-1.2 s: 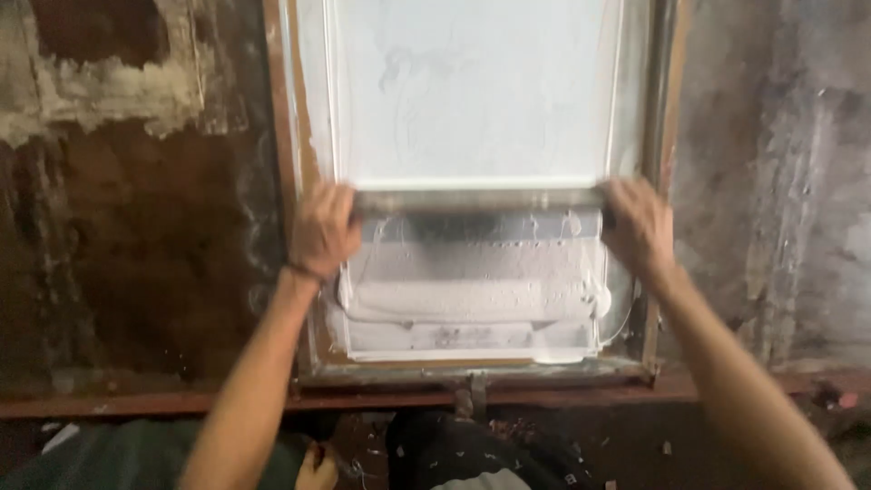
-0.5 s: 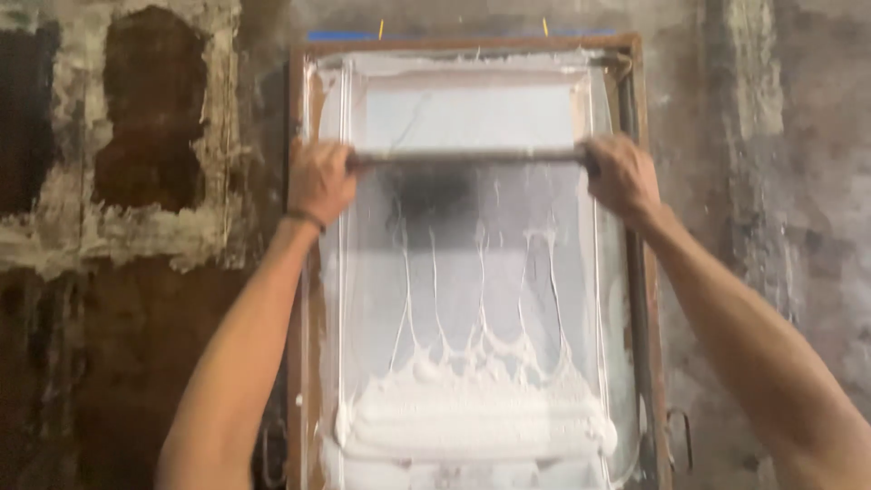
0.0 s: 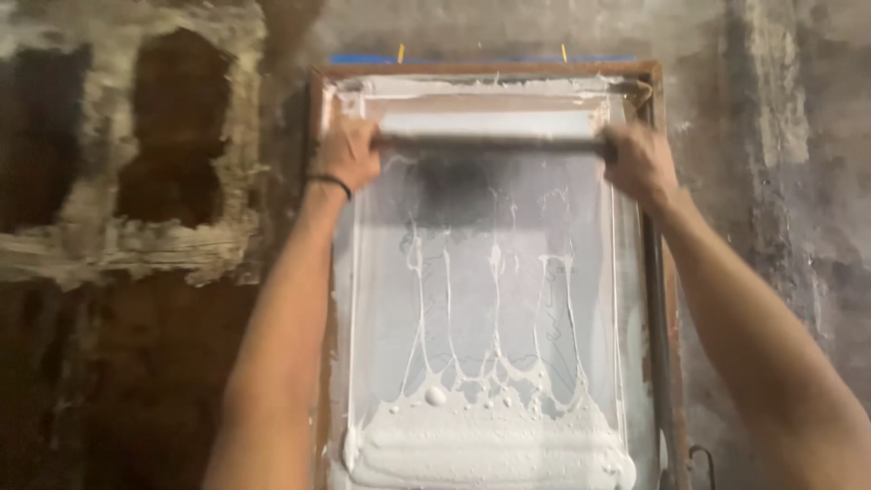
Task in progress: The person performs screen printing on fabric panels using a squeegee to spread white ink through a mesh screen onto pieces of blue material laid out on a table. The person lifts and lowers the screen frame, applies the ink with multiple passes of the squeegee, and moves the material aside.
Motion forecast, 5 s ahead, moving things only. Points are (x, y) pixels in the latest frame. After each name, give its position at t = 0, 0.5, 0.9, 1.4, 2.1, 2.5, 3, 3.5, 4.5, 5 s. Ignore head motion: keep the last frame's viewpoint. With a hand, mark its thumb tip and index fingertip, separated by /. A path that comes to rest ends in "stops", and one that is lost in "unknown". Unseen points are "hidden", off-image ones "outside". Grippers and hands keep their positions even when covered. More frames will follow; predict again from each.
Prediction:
long ink-stained squeegee: (490, 142) (476, 369) (483, 400) outside outside outside outside outside outside outside
mesh printing screen with brown frame: (493, 293) (493, 293) (493, 293) (493, 293) (493, 293) (469, 321) (504, 308) (509, 304) (505, 369) (495, 364)
left hand: (380, 147)/(375, 124) (355, 387)/(354, 367) (366, 434)/(361, 416) outside (274, 413)/(261, 415) (264, 406)/(263, 415) (270, 367)/(270, 383) (261, 364)/(269, 385) (278, 377)/(286, 391) (261, 387)/(270, 402)
right hand: (608, 149)/(604, 146) (606, 405)/(597, 390) (614, 444)/(600, 432) outside (672, 465)/(690, 442) (670, 420)/(663, 432) (706, 439)/(686, 445) (694, 431)/(681, 430) (736, 427)/(729, 441) (701, 435)/(697, 443)

